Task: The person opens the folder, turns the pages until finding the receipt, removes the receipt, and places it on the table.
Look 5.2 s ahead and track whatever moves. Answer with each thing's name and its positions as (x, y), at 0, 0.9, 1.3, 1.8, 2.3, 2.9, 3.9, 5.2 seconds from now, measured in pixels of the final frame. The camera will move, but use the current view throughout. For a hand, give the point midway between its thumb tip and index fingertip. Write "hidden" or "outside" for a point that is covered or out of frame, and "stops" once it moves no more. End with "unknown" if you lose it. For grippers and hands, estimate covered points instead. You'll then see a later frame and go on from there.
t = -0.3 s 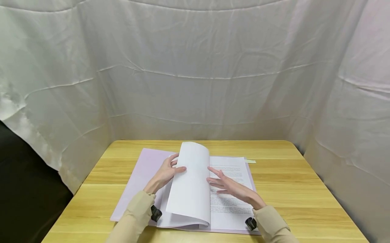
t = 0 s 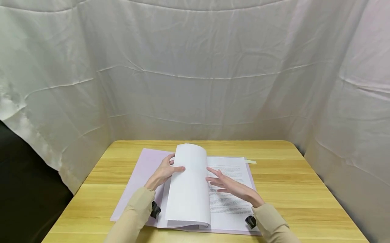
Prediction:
white printed page: (189, 184) (186, 187) (185, 188) (183, 190) stops
white printed page: (232, 196) (232, 196) (232, 196) (232, 196) (232, 196) (232, 196) (228, 189) (227, 189)
left hand: (182, 161) (178, 164) (175, 164) (174, 166) (173, 167) (174, 168) (186, 170) (189, 174)
right hand: (214, 169) (220, 166) (223, 164) (228, 160) (234, 160) (237, 159) (241, 156) (236, 155)

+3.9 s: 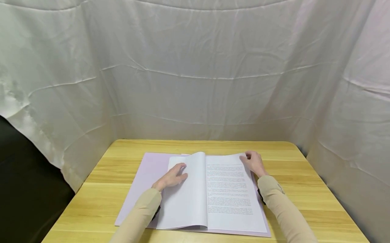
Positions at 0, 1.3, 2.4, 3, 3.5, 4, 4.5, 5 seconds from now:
white printed page: (231, 191) (232, 190) (228, 187) (221, 186) (215, 186) (205, 183) (199, 182) (191, 183)
left hand: (187, 170) (190, 174) (189, 174) (189, 175) (194, 169) (197, 164) (193, 161) (191, 158)
right hand: (243, 156) (238, 156) (236, 153) (229, 156) (225, 159) (220, 162) (217, 165) (213, 168)

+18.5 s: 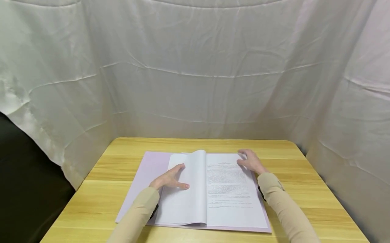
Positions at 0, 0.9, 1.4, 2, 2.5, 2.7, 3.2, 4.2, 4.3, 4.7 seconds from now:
white printed page: (232, 188) (231, 187) (232, 186) (232, 185) (231, 185) (230, 185) (228, 184) (215, 184) (214, 181) (207, 179)
right hand: (239, 156) (244, 154) (240, 152) (239, 158) (238, 161) (237, 161) (236, 161) (226, 162) (225, 162) (222, 164)

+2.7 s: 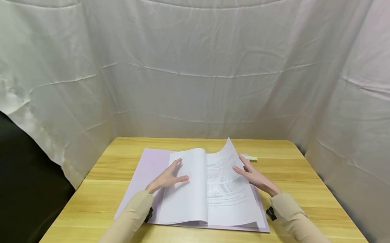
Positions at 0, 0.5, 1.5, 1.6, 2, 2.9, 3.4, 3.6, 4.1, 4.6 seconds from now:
white printed page: (229, 184) (227, 183) (214, 184) (213, 181) (206, 178) (198, 178) (200, 181) (197, 182) (190, 183) hidden
right hand: (236, 160) (235, 161) (225, 162) (223, 162) (221, 164) (219, 167) (226, 164) (231, 164) (236, 166) unknown

